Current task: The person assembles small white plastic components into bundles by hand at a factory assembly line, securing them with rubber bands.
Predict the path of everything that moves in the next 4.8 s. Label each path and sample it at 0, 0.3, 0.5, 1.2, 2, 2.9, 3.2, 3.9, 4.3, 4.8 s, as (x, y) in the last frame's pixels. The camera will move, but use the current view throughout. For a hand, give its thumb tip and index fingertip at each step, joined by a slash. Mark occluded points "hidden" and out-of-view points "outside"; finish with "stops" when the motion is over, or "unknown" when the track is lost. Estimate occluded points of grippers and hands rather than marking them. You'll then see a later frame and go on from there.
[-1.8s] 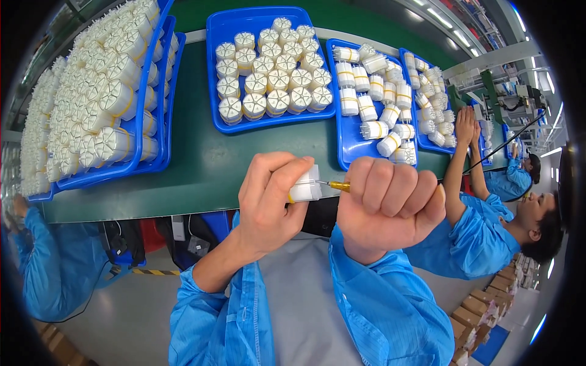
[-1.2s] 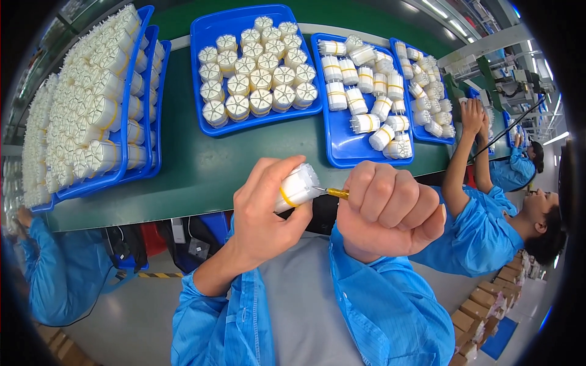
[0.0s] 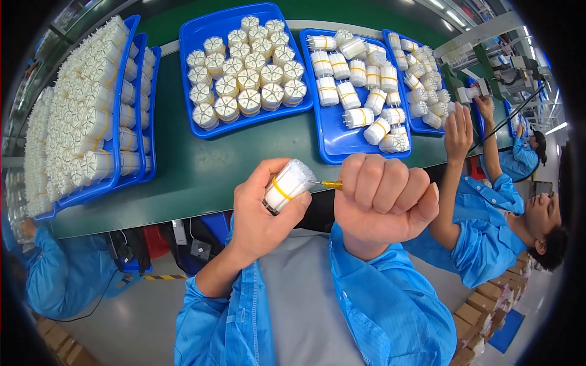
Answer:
white component bundle with yellow rubber band: (288, 186) (293, 187) (292, 183) (290, 181) (333, 180) (337, 187) (337, 188) (336, 201) (333, 210) (331, 211)
small yellow-handled pick tool: (331, 185) (326, 183) (325, 173) (318, 197) hidden hidden hidden (383, 189) (375, 196) (373, 196)
left hand: (303, 194)/(294, 167) (307, 197)/(299, 168) (309, 191)/(300, 162) (287, 190)/(298, 156) (278, 178)/(320, 155) (281, 179)/(329, 158) (286, 182)/(325, 160) (337, 226)/(334, 183) (338, 235)/(336, 191) (336, 235)/(335, 191)
right hand: (443, 187)/(400, 211) (434, 187)/(392, 209) (419, 143)/(393, 180) (340, 157)/(343, 185) (315, 169)/(323, 192) unknown

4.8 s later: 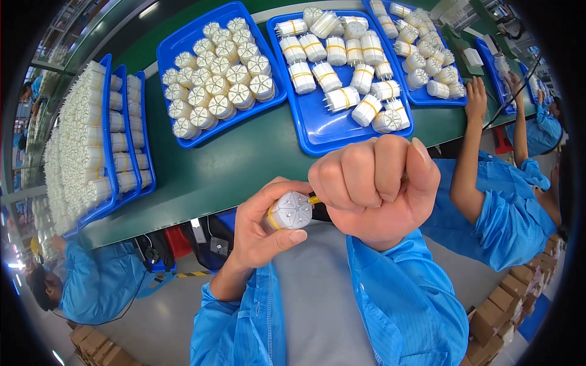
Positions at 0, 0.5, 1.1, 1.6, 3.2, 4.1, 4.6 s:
white component bundle with yellow rubber band: (289, 212) (289, 207) (287, 196) (162, 76) (171, 64) stops
small yellow-handled pick tool: (314, 199) (323, 193) (332, 186) hidden hidden hidden hidden
white component bundle with yellow rubber band: (342, 99) (342, 99) (342, 99) (342, 99) (333, 100) (302, 170) (314, 190)
left hand: (304, 236)/(305, 188) (307, 229)/(304, 184) (286, 216)/(307, 175) (167, 78)/(156, 68) (346, 115)/(335, 89) (309, 203)/(305, 131) (337, 197)/(320, 172)
right hand: (422, 142)/(393, 199) (399, 150)/(382, 207) (448, 150)/(413, 195) (293, 165)/(307, 186) (276, 178)/(289, 188) (279, 176)/(269, 170) (278, 172)/(270, 174)

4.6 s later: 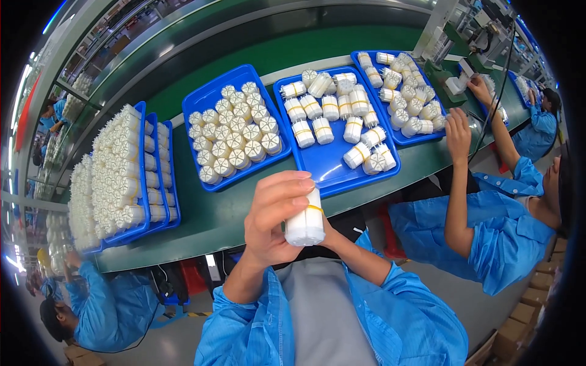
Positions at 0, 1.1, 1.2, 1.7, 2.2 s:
white component bundle with yellow rubber band: (305, 215) (280, 191) (280, 191) (281, 191) (286, 198)
left hand: (324, 221)/(305, 199) (291, 198)/(274, 173) (289, 195)/(272, 175) (282, 200)/(285, 172) (279, 205)/(293, 174)
right hand: (285, 213)/(279, 215) (284, 216)/(295, 224) (284, 215)/(297, 225) (284, 215)/(292, 225) (287, 223)/(280, 204)

